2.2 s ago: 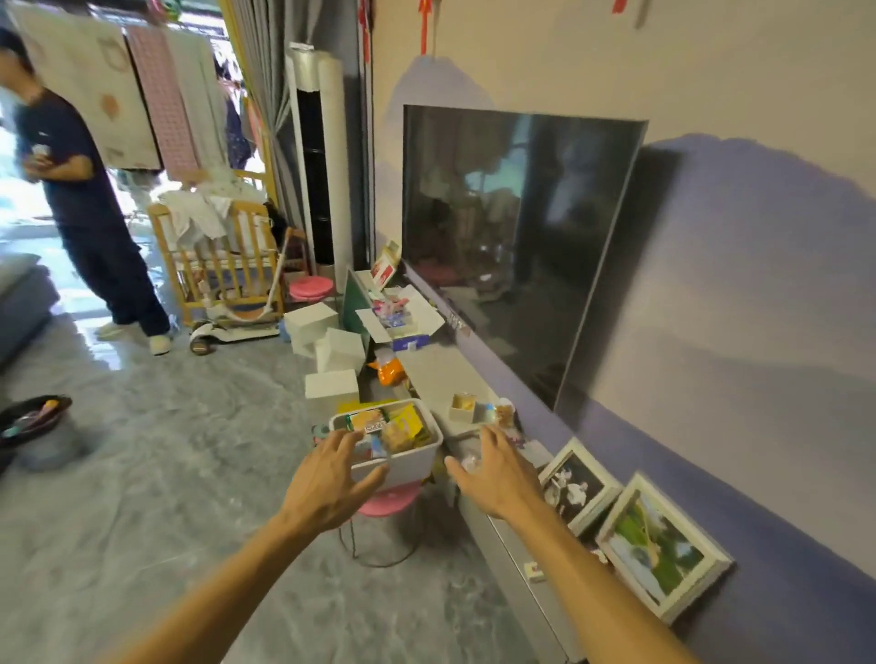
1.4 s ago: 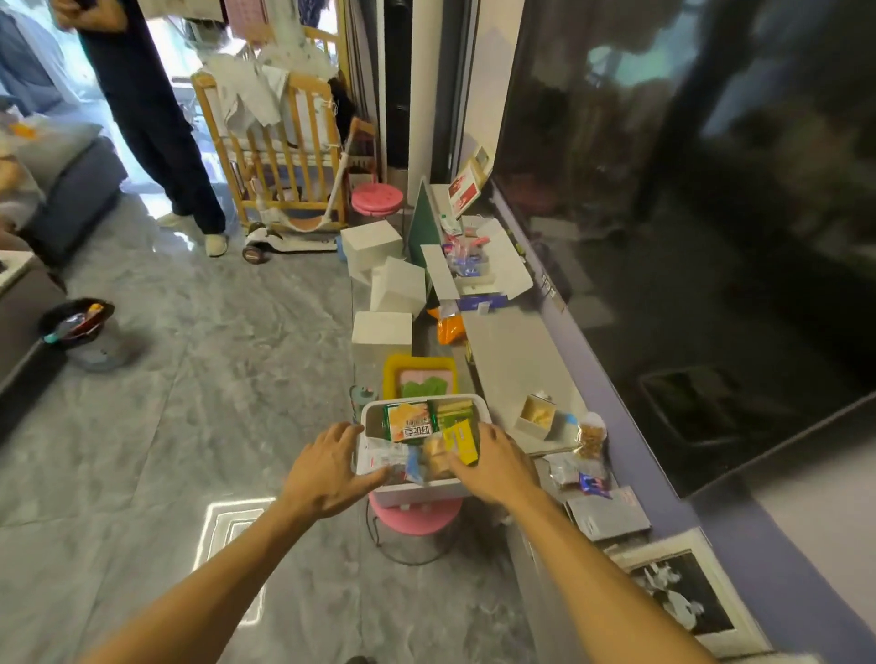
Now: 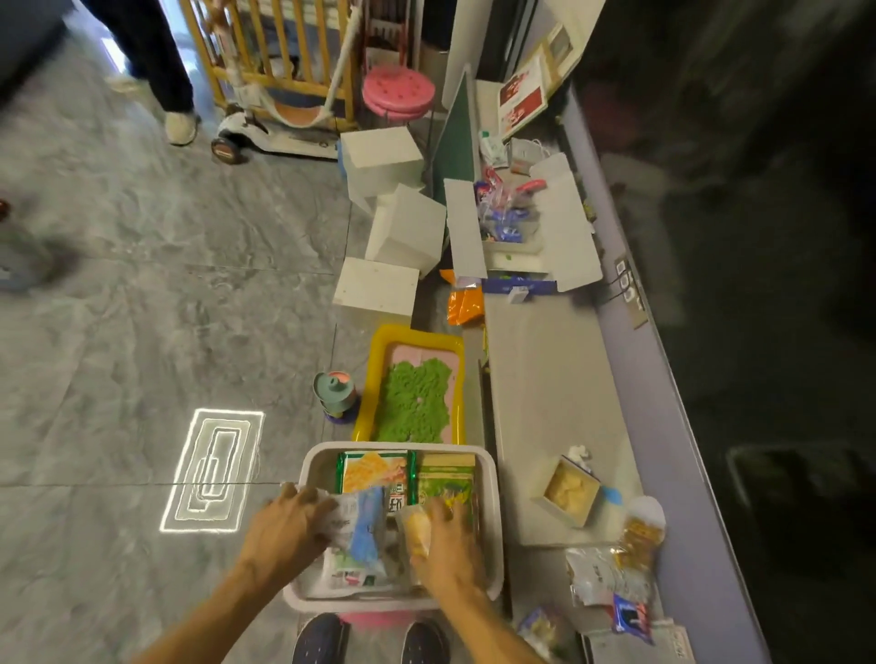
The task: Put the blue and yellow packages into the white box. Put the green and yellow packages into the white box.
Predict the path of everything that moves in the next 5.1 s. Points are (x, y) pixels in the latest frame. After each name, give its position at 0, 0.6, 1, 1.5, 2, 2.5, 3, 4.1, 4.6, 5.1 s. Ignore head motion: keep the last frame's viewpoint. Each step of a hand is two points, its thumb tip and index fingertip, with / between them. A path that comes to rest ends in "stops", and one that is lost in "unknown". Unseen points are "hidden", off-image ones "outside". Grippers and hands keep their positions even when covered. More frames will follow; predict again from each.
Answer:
blue and white snack bag: (353, 527) (548, 426) outside hidden hidden hidden hidden hidden hidden hidden
yellow pastry in clear wrapper: (419, 531) (673, 514) hidden hidden hidden hidden hidden hidden hidden hidden
left hand: (316, 560)/(325, 521) (468, 438)/(502, 374) outside unknown
right hand: (414, 549)/(428, 502) (612, 519)/(684, 462) unknown

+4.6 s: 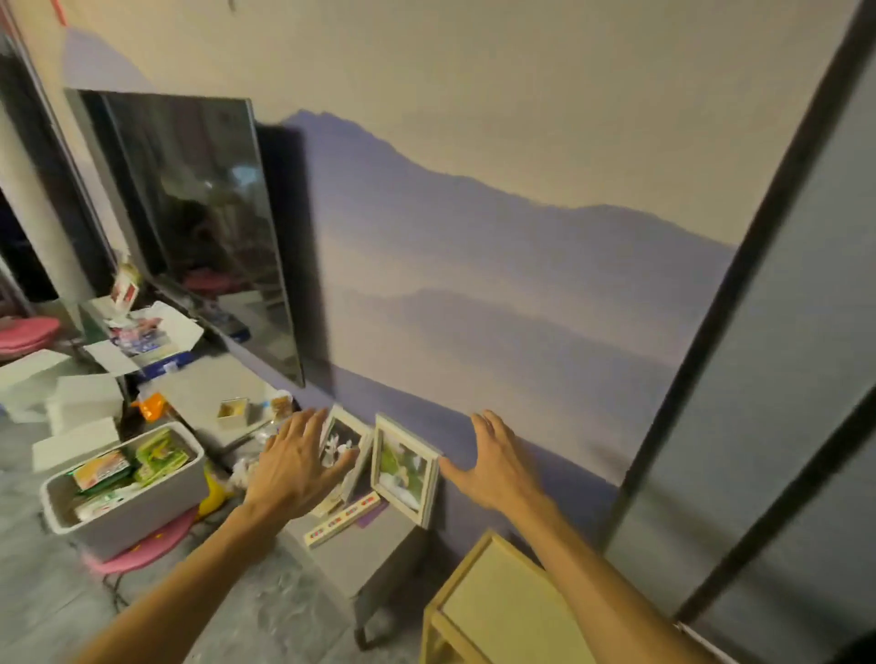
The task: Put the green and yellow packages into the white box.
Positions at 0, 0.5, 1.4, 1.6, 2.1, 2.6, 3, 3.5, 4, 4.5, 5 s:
dark green cracker packet: (103, 470) (103, 470) (103, 470) (103, 470) (103, 470) (107, 472) (82, 448) (41, 342) (33, 269) (126, 263) (228, 323)
green and yellow snack bag: (159, 456) (159, 456) (159, 456) (159, 456) (159, 456) (158, 466) (139, 436) (105, 338) (89, 263) (159, 270) (249, 357)
left hand: (360, 442)/(330, 405) (74, 466)/(32, 441) (38, 398)/(14, 399) (38, 403)/(19, 410) (90, 449)/(64, 466) (102, 480)/(83, 488) (80, 449)/(70, 454) (38, 348)/(24, 346) (33, 278)/(20, 269) (136, 274)/(139, 261) (243, 334)/(257, 313)
right hand: (440, 452)/(476, 407) (148, 439)/(189, 386) (83, 390)/(116, 374) (82, 395)/(116, 382) (135, 452)/(165, 434) (151, 467)/(178, 450) (140, 437)/(150, 424) (110, 341)/(119, 330) (102, 270)/(112, 261) (183, 280)/(196, 274) (277, 372)/(293, 368)

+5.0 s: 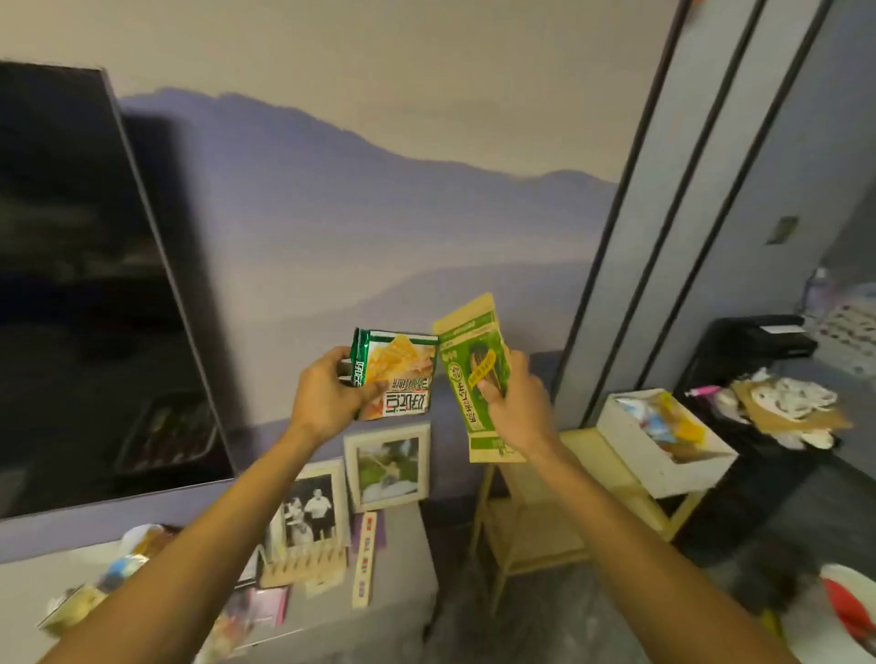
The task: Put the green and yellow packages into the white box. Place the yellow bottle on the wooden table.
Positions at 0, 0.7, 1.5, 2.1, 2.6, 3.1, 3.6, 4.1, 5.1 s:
dark green cracker packet: (396, 374) (705, 403) (704, 372) (689, 433) (695, 435) (748, 406) hidden hidden hidden
green and yellow snack bag: (479, 378) (769, 434) (736, 388) (696, 430) (690, 436) (677, 423) stops
left hand: (382, 385)/(364, 360) (683, 408)/(667, 384) (685, 378)/(668, 369) (672, 441)/(656, 441) (675, 443)/(654, 438) (700, 351)/(657, 341) (657, 381)/(601, 375) (600, 652)/outside outside
right hand: (484, 381)/(502, 366) (779, 439)/(796, 430) (745, 385)/(752, 378) (708, 426)/(709, 422) (701, 431)/(702, 419) (694, 353)/(678, 328) (651, 354)/(607, 317) (588, 527)/(504, 470) outside

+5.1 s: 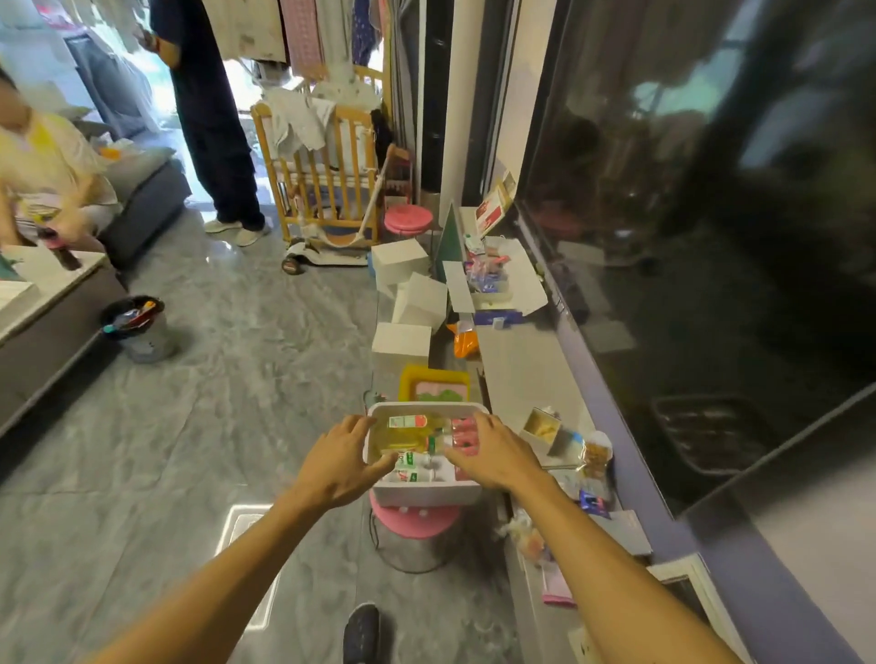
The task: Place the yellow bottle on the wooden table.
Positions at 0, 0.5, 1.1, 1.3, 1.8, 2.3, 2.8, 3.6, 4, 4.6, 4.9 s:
yellow drink bottle with green neck band: (408, 444) (408, 444) (408, 444) (408, 444) (413, 446) (406, 418) (436, 295) (672, 494) outside hidden hidden
yellow drink bottle with white cap: (412, 423) (412, 423) (412, 423) (412, 423) (408, 425) (450, 385) (495, 304) (761, 617) hidden hidden hidden
left hand: (402, 451)/(377, 416) (408, 421)/(399, 398) (401, 456)/(403, 442) (403, 455)/(403, 444) (410, 457)/(399, 442) (405, 437)/(398, 417) (441, 327)/(432, 309) (651, 531)/(690, 486) outside unknown
right hand: (439, 446)/(471, 412) (430, 403)/(449, 392) (446, 438)/(440, 428) (443, 435)/(438, 428) (428, 424)/(429, 412) (450, 381)/(458, 374) (491, 290)/(508, 289) (796, 609)/(853, 658) unknown

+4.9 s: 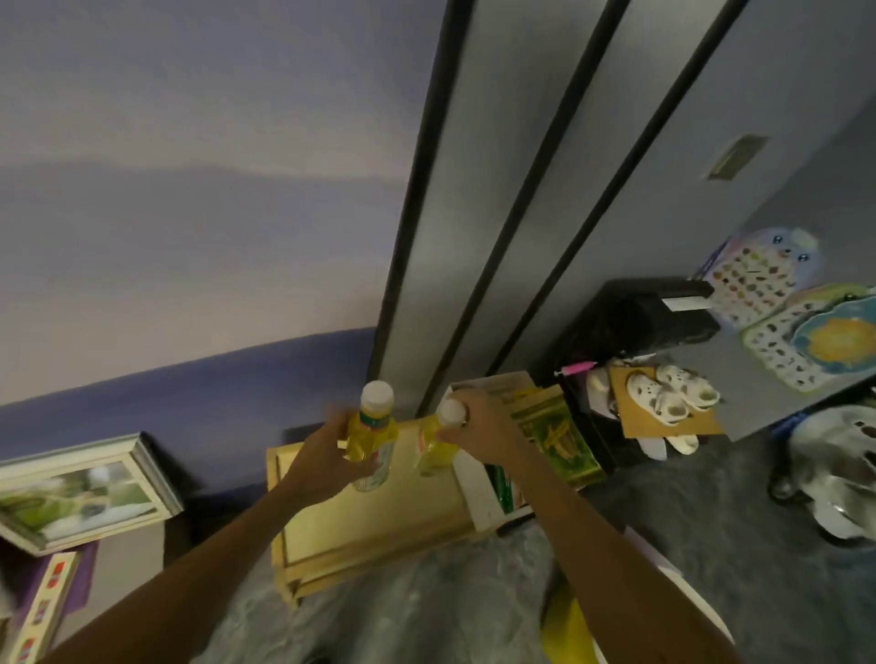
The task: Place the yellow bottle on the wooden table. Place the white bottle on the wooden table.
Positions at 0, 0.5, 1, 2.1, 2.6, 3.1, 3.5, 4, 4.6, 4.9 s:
yellow drink bottle with green neck band: (371, 441) (403, 420) (402, 430) (406, 420) stops
yellow drink bottle with white cap: (438, 440) (435, 416) (432, 423) hidden hidden hidden hidden hidden hidden hidden
left hand: (378, 464)/(366, 423) (409, 441)/(408, 410) (402, 449)/(396, 417) (86, 433)/outside unknown
right hand: (432, 435)/(447, 409) (434, 413)/(441, 395) (438, 419)/(442, 401) (256, 342)/(265, 242) unknown

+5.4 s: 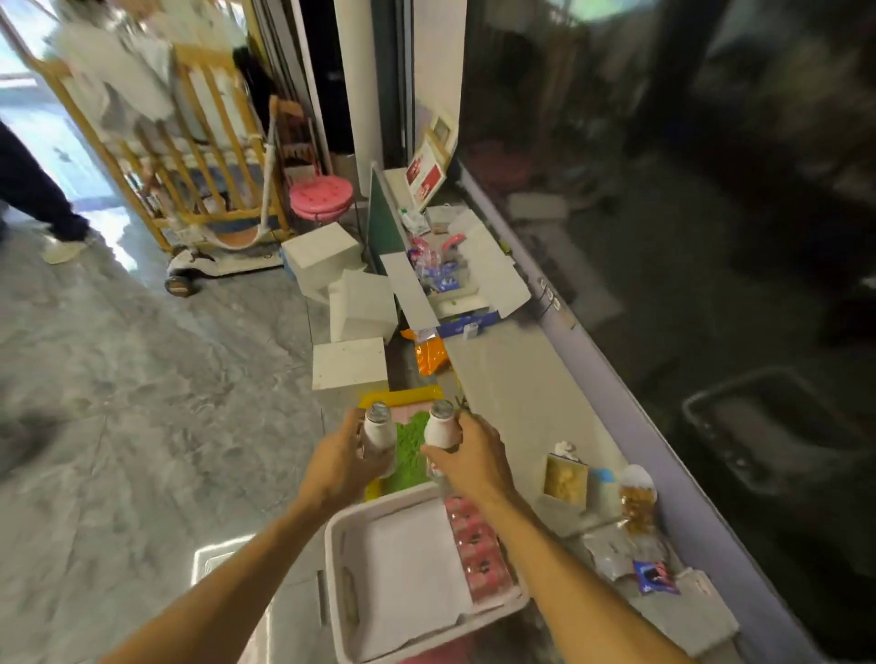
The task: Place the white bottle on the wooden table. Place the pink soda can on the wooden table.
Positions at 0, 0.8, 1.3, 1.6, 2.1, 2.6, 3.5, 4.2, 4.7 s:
small white milk bottle: (378, 435) (577, 398) hidden hidden hidden hidden hidden hidden hidden
small white milk bottle: (441, 434) (726, 482) hidden hidden hidden hidden hidden hidden hidden
left hand: (395, 459)/(378, 423) (582, 457)/(587, 374) unknown
right hand: (420, 449)/(445, 430) (672, 475)/(752, 445) unknown

